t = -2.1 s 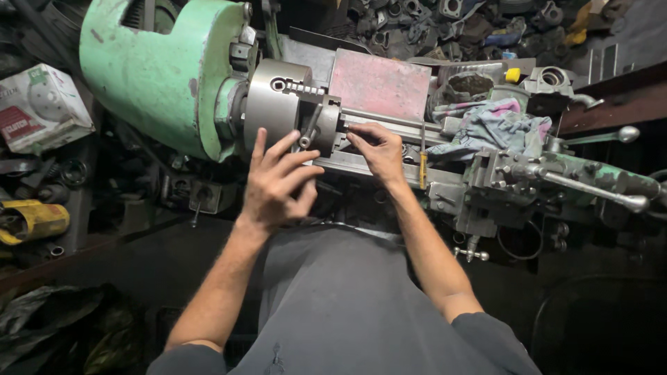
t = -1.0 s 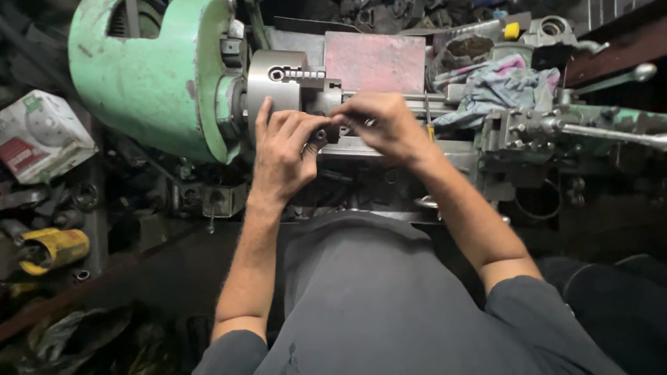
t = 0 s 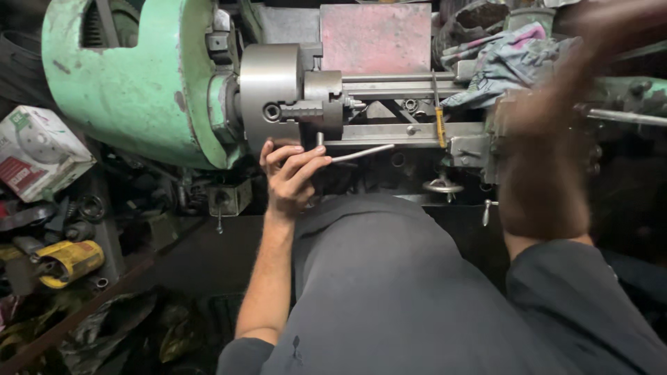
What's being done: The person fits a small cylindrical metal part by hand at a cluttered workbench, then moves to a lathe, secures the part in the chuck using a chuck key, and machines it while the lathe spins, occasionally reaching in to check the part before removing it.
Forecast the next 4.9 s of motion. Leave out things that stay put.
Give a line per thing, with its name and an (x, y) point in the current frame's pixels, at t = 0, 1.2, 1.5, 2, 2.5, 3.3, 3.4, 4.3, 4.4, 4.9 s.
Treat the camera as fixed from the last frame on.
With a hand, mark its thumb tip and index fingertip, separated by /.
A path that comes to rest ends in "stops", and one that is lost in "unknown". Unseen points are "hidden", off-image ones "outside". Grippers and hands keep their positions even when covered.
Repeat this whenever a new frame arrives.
steel chuck key wrench: (352, 155) (355, 191) (356, 196) (366, 194) (374, 173) (400, 139) (404, 129) (393, 75) (377, 102) (390, 90)
round steel lathe chuck: (274, 92) (275, 96) (275, 96) (282, 97) (276, 92) (279, 100) (280, 106) (274, 103) stops
left hand: (310, 168)/(327, 157) (238, 184)/(209, 179) (260, 155)/(253, 151) (287, 45)/(266, 36) (269, 71)/(238, 60) (267, 44)/(251, 36) (260, 73)/(246, 60) (254, 190)/(247, 182) (247, 195)/(222, 185) (246, 199)/(205, 183)

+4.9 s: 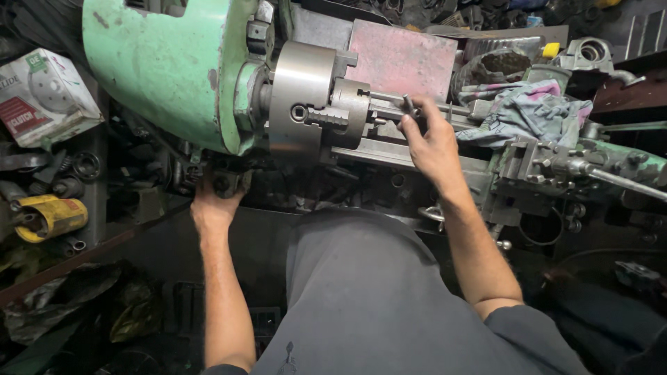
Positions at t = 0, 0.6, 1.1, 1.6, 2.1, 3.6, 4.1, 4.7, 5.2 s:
steel chuck key wrench: (412, 109) (414, 109) (436, 114) (427, 124) (430, 132) (430, 142) (410, 163) (389, 77) (362, 112)
left hand: (245, 187)/(207, 163) (247, 184)/(205, 170) (285, 167)/(279, 163) (259, 158)/(255, 157) (249, 173)/(188, 152) (292, 32)/(290, 17) (306, 12)/(292, 20) (294, 62)/(275, 50) (285, 152)/(276, 150)
right hand: (400, 122)/(402, 106) (410, 120)/(411, 104) (429, 123)/(432, 107) (420, 133)/(422, 117) (422, 137)/(424, 124) (423, 152)/(426, 141) (411, 169)/(409, 159) (386, 88)/(385, 70) (371, 139)/(341, 118)

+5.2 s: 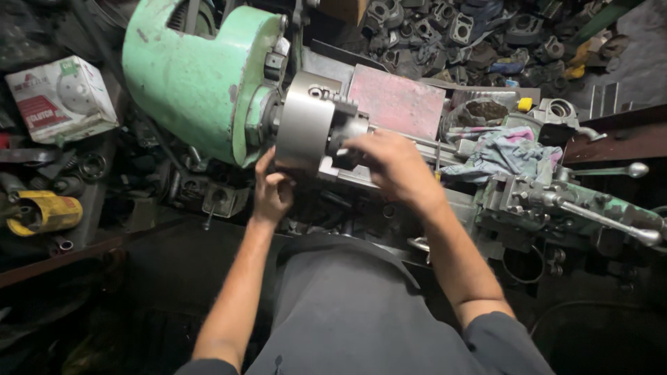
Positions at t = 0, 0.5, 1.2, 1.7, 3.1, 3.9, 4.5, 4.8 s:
steel chuck key wrench: (366, 142) (340, 170) (352, 195) (349, 198) (353, 238) (353, 238) (353, 238) hidden
round steel lathe chuck: (307, 123) (312, 117) (311, 120) (321, 140) stops
grey strip of emery cloth: hidden hidden hidden hidden hidden hidden (299, 235) (312, 246)
left hand: (291, 174)/(283, 172) (317, 176)/(336, 170) (315, 196)/(331, 188) (319, 211)/(334, 191) (291, 224)/(287, 220) (273, 221)/(275, 202) (284, 233)/(291, 227) (298, 252)/(303, 250)
right hand: (374, 166)/(349, 144) (349, 193)/(346, 162) (422, 151)/(467, 124) (375, 187)/(380, 179) (379, 256)/(373, 248) (340, 258)/(339, 250) (319, 248)/(320, 236) (337, 246)/(342, 236)

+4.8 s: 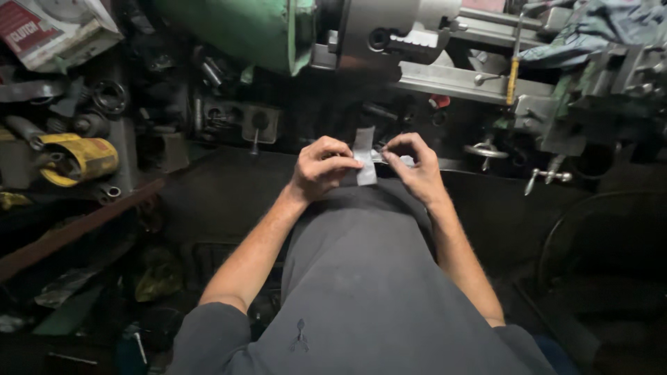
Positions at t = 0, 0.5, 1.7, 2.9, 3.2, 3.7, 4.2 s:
grey strip of emery cloth: (365, 156) (412, 142) (395, 120) (451, 34) (445, 41) (444, 49) (443, 49)
left hand: (348, 165)/(357, 161) (402, 160)/(405, 149) (402, 131)/(400, 127) (283, 102)/(239, 89) (280, 106)/(240, 91) (282, 106)/(240, 93) (282, 107)/(233, 101)
right hand: (387, 155)/(391, 144) (413, 156)/(418, 123) (405, 140)/(403, 114) (460, 33)/(460, 16) (448, 35)/(449, 20) (446, 41)/(445, 28) (445, 43)/(446, 29)

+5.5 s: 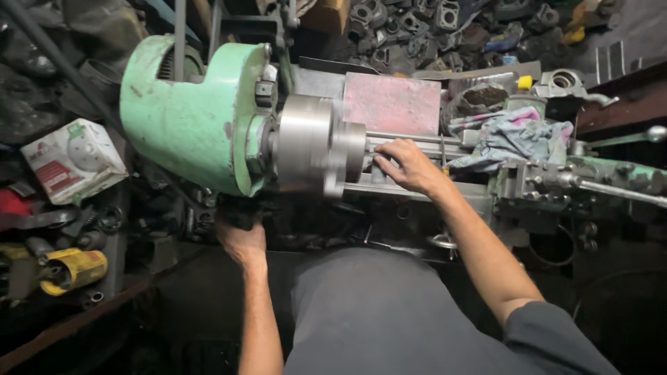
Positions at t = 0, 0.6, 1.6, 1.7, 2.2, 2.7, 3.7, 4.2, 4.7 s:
grey strip of emery cloth: (378, 167) (380, 165) (383, 162) (380, 161) (403, 181) (379, 166) (396, 172) (383, 171) (381, 172)
right hand: (380, 162)/(379, 153) (379, 160)/(379, 152) (381, 158)/(379, 150) (379, 158)/(378, 150) (401, 170)/(401, 166) (377, 161)/(376, 151) (398, 166)/(398, 155) (382, 163)/(381, 154) (380, 164)/(378, 156)

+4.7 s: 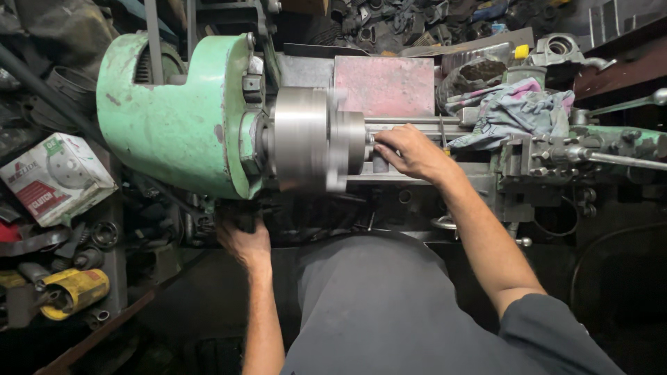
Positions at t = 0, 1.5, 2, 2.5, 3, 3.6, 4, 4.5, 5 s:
grey strip of emery cloth: (380, 158) (379, 159) (405, 175) (386, 159) (380, 161) (407, 167) (386, 159) (380, 160) (403, 165)
right hand: (378, 151)/(376, 142) (377, 151)/(375, 142) (400, 164)/(400, 158) (384, 150)/(383, 141) (379, 152)/(376, 142) (402, 163)/(402, 153) (381, 151)/(380, 141) (377, 151)/(376, 141) (400, 157)/(400, 150)

